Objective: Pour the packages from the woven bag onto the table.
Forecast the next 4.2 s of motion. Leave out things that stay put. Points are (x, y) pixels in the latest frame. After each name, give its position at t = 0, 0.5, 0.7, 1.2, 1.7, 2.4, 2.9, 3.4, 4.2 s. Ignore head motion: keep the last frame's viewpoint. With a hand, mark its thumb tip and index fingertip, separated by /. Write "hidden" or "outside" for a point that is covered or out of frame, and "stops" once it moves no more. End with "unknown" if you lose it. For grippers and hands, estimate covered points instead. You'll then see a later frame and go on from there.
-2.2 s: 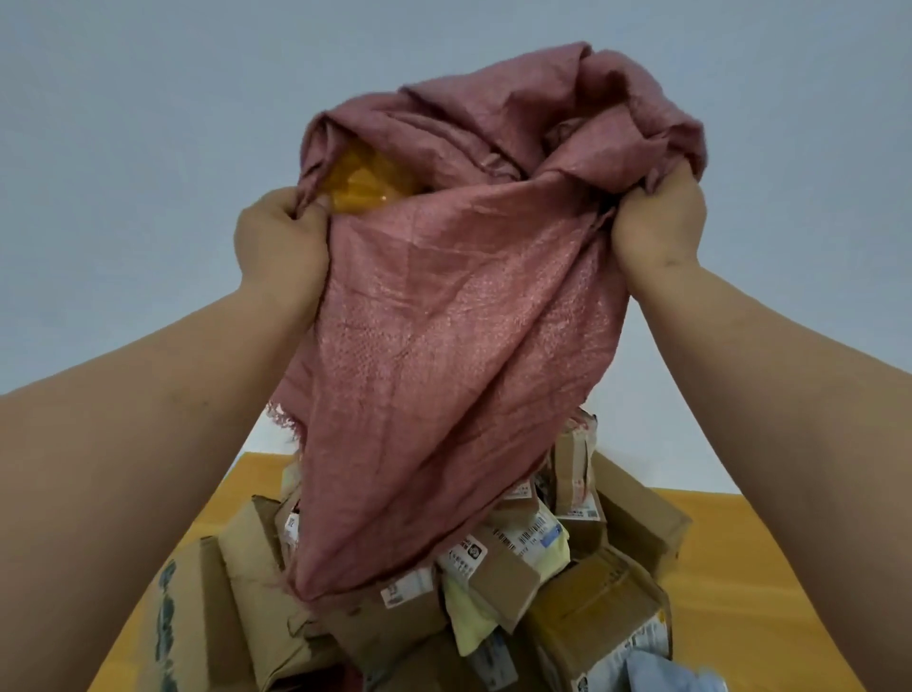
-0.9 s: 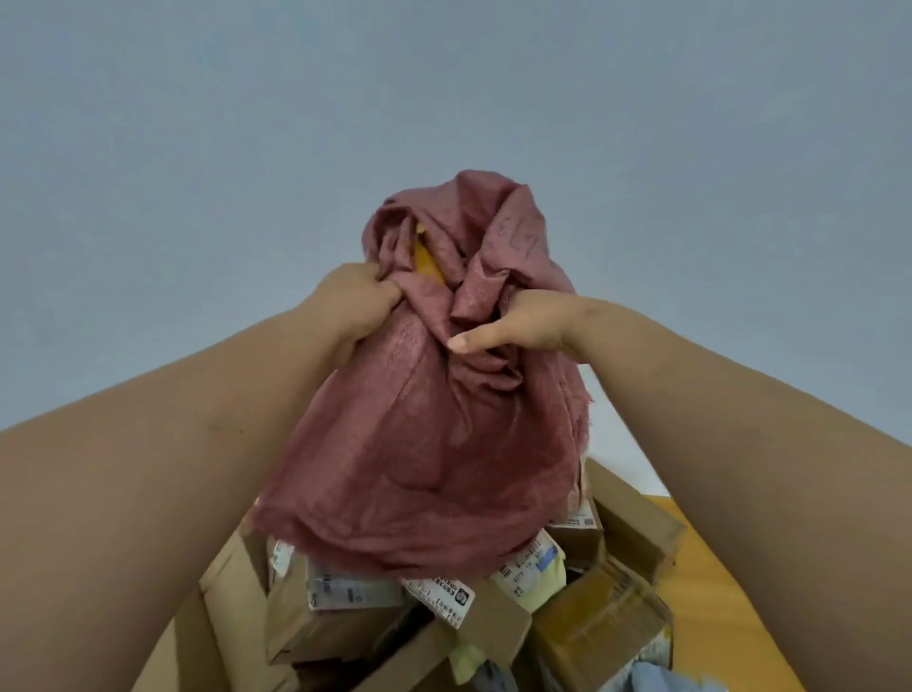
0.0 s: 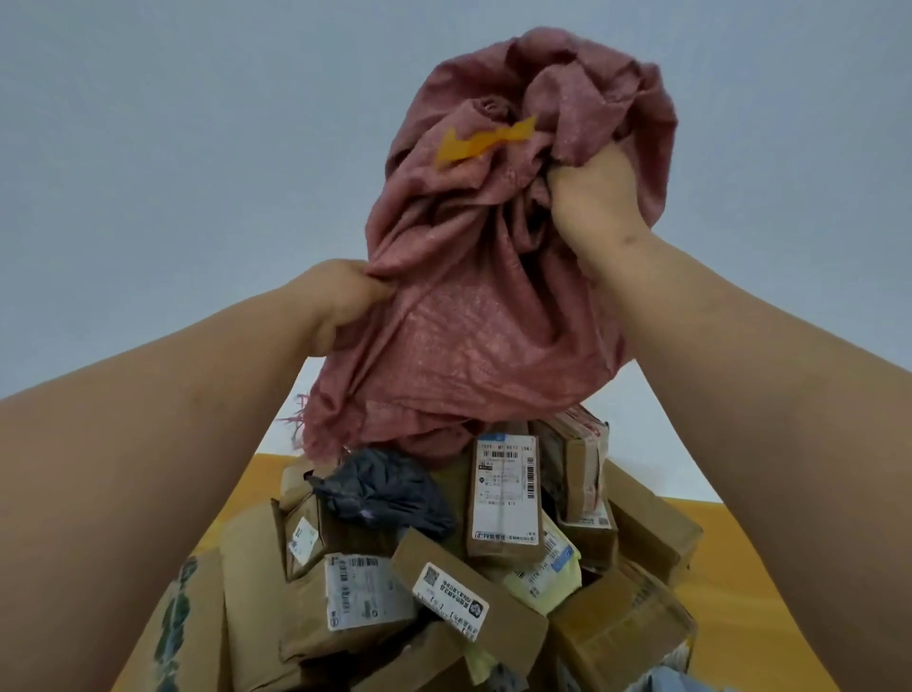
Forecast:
pink woven bag: (499, 257) (477, 299) (476, 284) (496, 276) (471, 267) (485, 426) (489, 463) (480, 491) (489, 449)
left hand: (402, 288)/(409, 288) (462, 217)/(480, 198) (459, 251)/(461, 224) (425, 334)/(377, 281) (364, 258)/(379, 257) (347, 411)/(388, 390) (407, 388)/(386, 371) (398, 409)/(393, 405) (409, 381)/(402, 373)
right hand: (545, 157)/(532, 160) (451, 288)/(456, 256) (530, 227)/(524, 228) (509, 157)/(516, 144) (499, 178)/(494, 180) (516, 307)/(546, 240) (509, 399)/(515, 397) (496, 415)/(508, 361) (499, 294)/(489, 291)

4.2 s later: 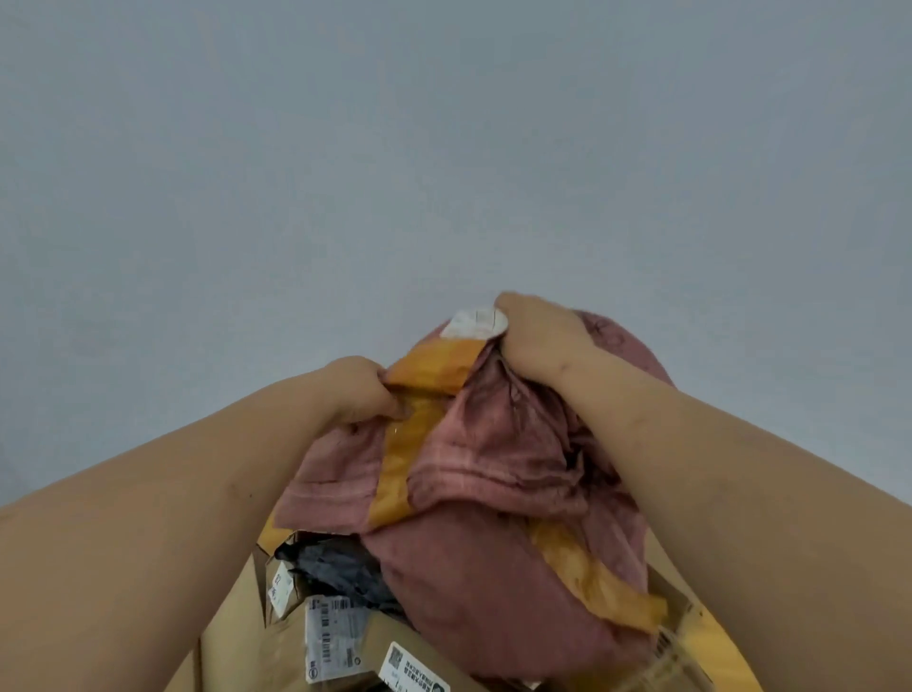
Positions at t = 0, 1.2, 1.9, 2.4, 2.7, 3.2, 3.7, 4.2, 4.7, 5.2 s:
pink woven bag: (492, 492) (479, 439) (489, 378) (473, 406) (456, 378) (438, 352) (438, 328) (439, 263) (427, 283) (437, 270)
left hand: (409, 416)/(402, 407) (425, 265)/(439, 273) (454, 358)/(419, 322) (440, 316)/(442, 327) (410, 281)/(429, 290) (377, 276)/(400, 305) (337, 313)/(326, 306) (321, 285)/(318, 271) (317, 290)/(322, 280) (311, 256)/(315, 231)
right hand: (505, 326)/(495, 322) (465, 413)/(518, 307) (515, 179)/(509, 186) (475, 291)/(469, 254) (528, 379)/(541, 331) (538, 307)/(518, 290) (573, 222)/(573, 194) (556, 206)/(577, 154) (540, 247)/(553, 199) (552, 233)/(547, 211)

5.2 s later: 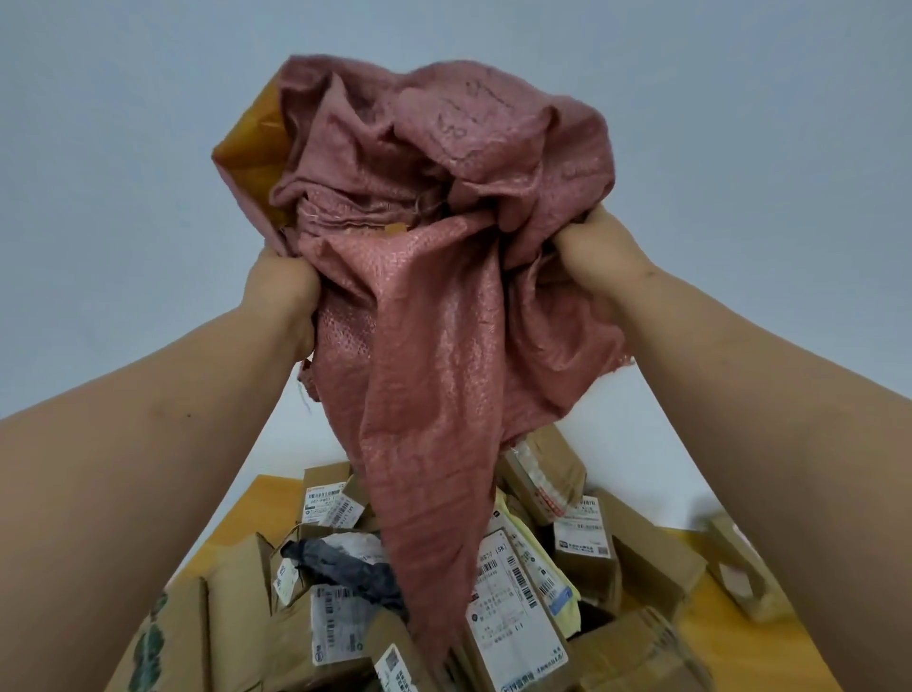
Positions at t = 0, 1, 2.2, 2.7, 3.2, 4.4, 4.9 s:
pink woven bag: (435, 271) (452, 227) (486, 255) hidden hidden hidden hidden
left hand: (316, 258)/(319, 235) (365, 235)/(344, 190) (295, 236)/(220, 130) unknown
right hand: (542, 235)/(538, 214) (573, 248)/(569, 232) (760, 305)/(725, 241) unknown

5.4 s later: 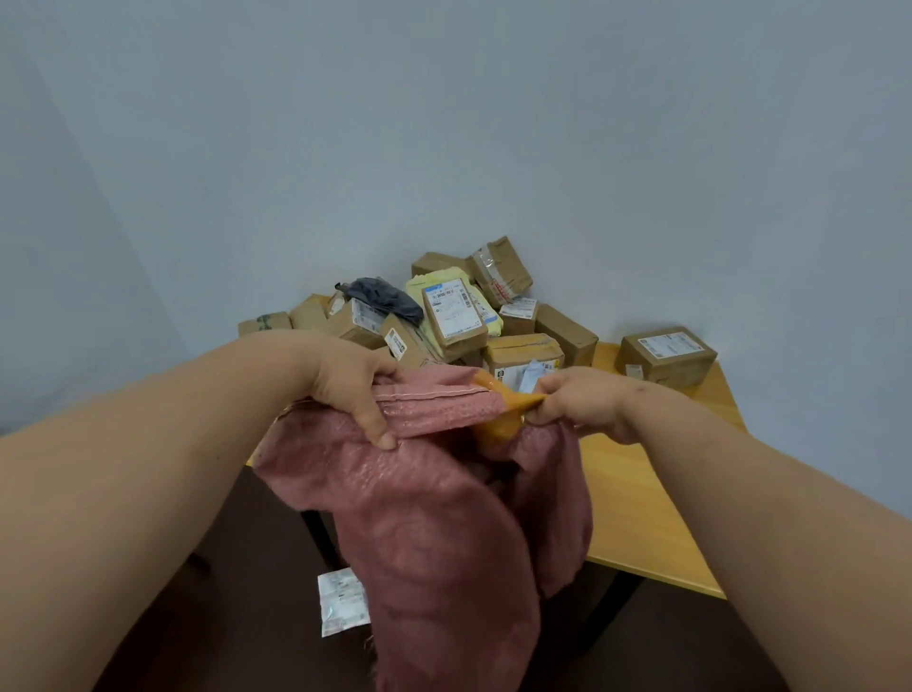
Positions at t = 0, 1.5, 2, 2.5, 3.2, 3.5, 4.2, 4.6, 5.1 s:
pink woven bag: (442, 507) (444, 540) (478, 524) (459, 515) (491, 529) (480, 529) (493, 545) stops
left hand: (390, 454)/(407, 396) (451, 307)/(471, 330) (452, 402)/(459, 387) (439, 358)/(447, 382) (439, 422)/(445, 419) (447, 401)/(446, 418) (454, 399)/(463, 407) (489, 449)/(486, 399) (447, 418)/(455, 413)
right hand: (529, 421)/(530, 412) (467, 405)/(456, 357) (498, 404)/(494, 390) (478, 400)/(473, 350) (487, 396)/(504, 384) (472, 456)/(462, 418) (491, 455)/(488, 389) (509, 430)/(513, 442) (495, 481)/(487, 425)

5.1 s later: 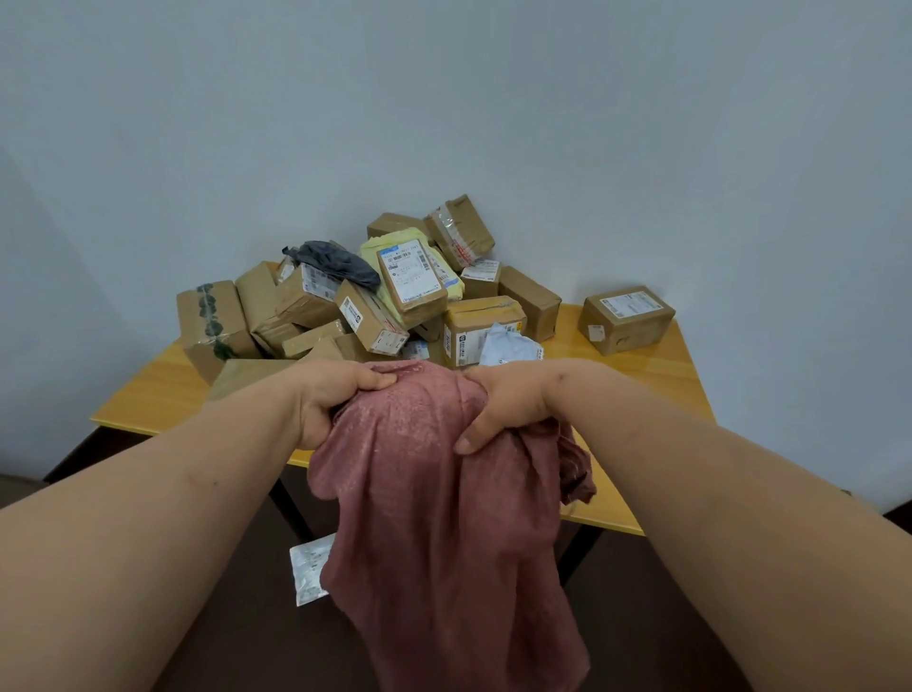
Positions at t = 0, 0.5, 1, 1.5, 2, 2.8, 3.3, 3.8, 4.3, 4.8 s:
pink woven bag: (456, 514) (440, 522) (425, 522) (432, 527) (460, 530) (478, 532) (466, 531) (422, 515) (393, 536) (366, 520)
left hand: (402, 387)/(411, 381) (404, 425)/(412, 404) (377, 388)/(385, 383) (416, 365)/(393, 342) (379, 397)/(390, 381) (408, 413)/(402, 399) (415, 366)/(371, 359) (397, 404)/(383, 435) (399, 426)/(379, 432) (382, 447)/(394, 434)
right hand: (452, 450)/(445, 391) (472, 421)/(484, 415) (489, 416)/(480, 384) (473, 419)/(457, 409) (447, 439)/(443, 382) (460, 406)/(477, 415) (461, 431)/(453, 416) (465, 404)/(470, 407) (412, 472)/(410, 491) (383, 473)/(391, 460)

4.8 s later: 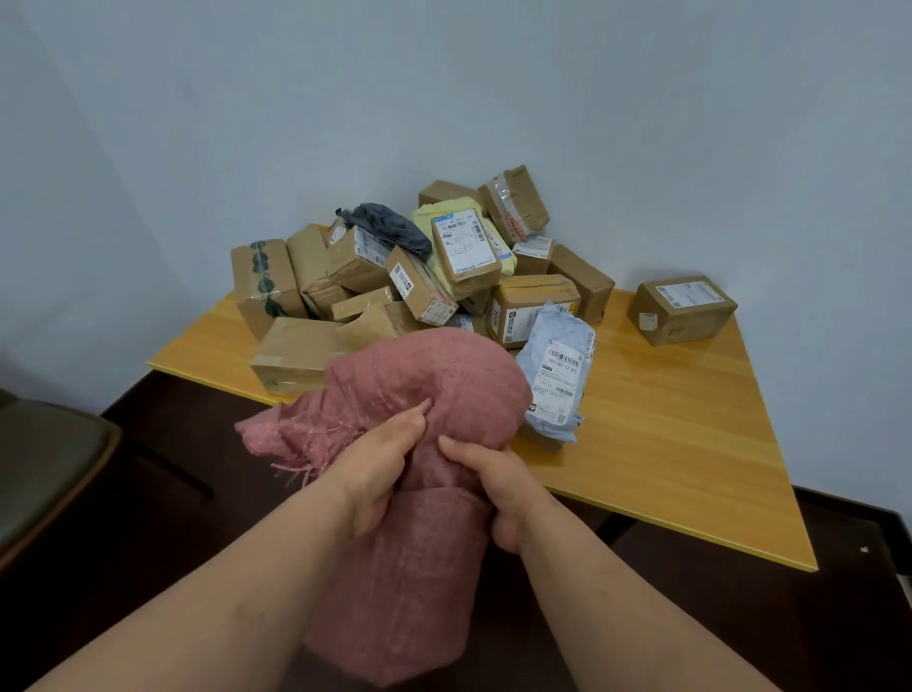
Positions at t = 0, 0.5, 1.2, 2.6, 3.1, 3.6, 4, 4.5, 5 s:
pink woven bag: (413, 485) (413, 486) (394, 417) (463, 404) (586, 402) (690, 370) (693, 333) (710, 281) (704, 254)
left hand: (434, 415)/(445, 404) (415, 410)/(424, 448) (388, 379)/(371, 370) (373, 342)/(403, 353) (516, 350)/(529, 378) (600, 335)/(636, 353) (614, 272)/(626, 284) (700, 220)/(684, 266) (682, 224)/(668, 238)
right hand: (433, 441)/(439, 430) (451, 437)/(429, 462) (422, 445)/(407, 463) (536, 425)/(505, 395) (676, 416)/(634, 391) (744, 372)/(746, 370) (756, 333)/(733, 324) (735, 282)/(733, 267) (732, 242)/(724, 239)

